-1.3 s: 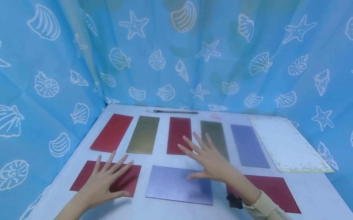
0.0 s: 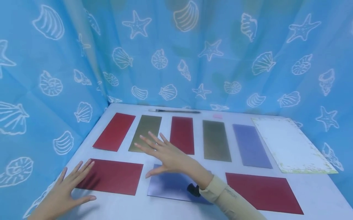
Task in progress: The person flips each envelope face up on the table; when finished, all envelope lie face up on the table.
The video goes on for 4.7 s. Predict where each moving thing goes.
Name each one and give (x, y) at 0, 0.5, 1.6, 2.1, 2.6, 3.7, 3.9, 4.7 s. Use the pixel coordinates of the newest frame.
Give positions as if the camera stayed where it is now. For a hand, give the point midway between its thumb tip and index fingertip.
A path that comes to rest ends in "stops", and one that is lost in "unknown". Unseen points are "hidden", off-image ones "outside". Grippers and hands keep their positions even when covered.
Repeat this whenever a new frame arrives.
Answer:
dark red envelope: (109, 176) (109, 176) (108, 175) (108, 176) (108, 176) (108, 172) (105, 170) (104, 169)
left hand: (102, 176) (90, 175) (91, 176) (92, 177) (91, 177) (83, 170) (82, 166) (78, 158)
right hand: (145, 158) (134, 161) (137, 175) (138, 176) (138, 178) (137, 174) (135, 173) (131, 166)

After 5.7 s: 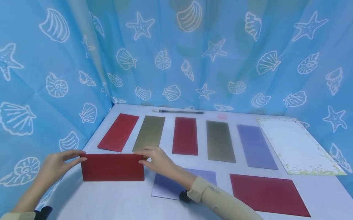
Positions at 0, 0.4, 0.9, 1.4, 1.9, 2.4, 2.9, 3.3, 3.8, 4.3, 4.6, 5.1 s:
dark red envelope: (113, 167) (114, 170) (117, 174) (116, 177) stops
left hand: (92, 155) (96, 156) (102, 160) (104, 162) (104, 161) (99, 172) (105, 186) (104, 186) (106, 185) (117, 183) (125, 183) (138, 184)
right hand: (141, 155) (143, 155) (146, 159) (148, 164) (149, 163) (145, 177) (144, 188) (144, 191) (147, 190) (159, 188) (166, 188) (182, 186)

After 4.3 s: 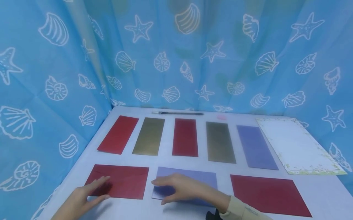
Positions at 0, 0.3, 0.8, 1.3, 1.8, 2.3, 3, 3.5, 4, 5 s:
left hand: (117, 186) (125, 185) (138, 186) (152, 188) (160, 186) (164, 186) (165, 185) (164, 187) (162, 180) (159, 166)
right hand: (160, 190) (166, 190) (183, 187) (199, 188) (212, 188) (218, 193) (218, 194) (218, 195) (218, 186) (221, 171)

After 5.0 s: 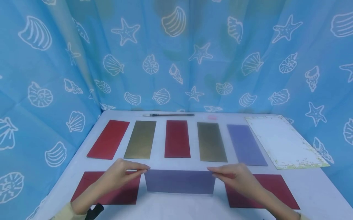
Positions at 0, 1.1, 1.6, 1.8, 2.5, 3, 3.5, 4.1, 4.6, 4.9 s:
left hand: (151, 169) (159, 162) (160, 163) (161, 164) (162, 163) (161, 184) (161, 194) (162, 191) (174, 188) (186, 190)
right hand: (212, 170) (210, 167) (208, 169) (208, 169) (208, 171) (212, 192) (212, 201) (214, 199) (226, 193) (237, 191)

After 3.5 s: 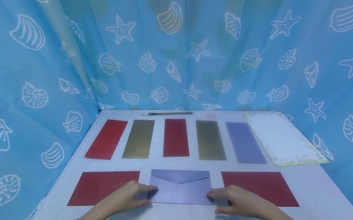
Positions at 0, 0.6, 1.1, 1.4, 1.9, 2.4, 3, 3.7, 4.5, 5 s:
left hand: (159, 193) (160, 191) (172, 188) (184, 189) (205, 190) (223, 194) (234, 193) stops
right hand: (211, 200) (213, 198) (225, 192) (236, 189) (252, 186) (268, 186) (277, 188) (276, 190) stops

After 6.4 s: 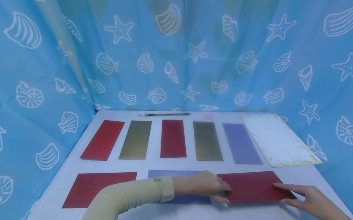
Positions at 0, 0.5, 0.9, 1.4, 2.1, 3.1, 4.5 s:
dark red envelope: (254, 186) (256, 183) (258, 177) (254, 173) (251, 177) (251, 181) (253, 191)
left hand: (229, 193) (228, 186) (227, 177) (227, 165) (225, 165) (225, 165) (223, 174)
right hand: (275, 190) (279, 183) (288, 172) (289, 169) (286, 171) (281, 172) (277, 181)

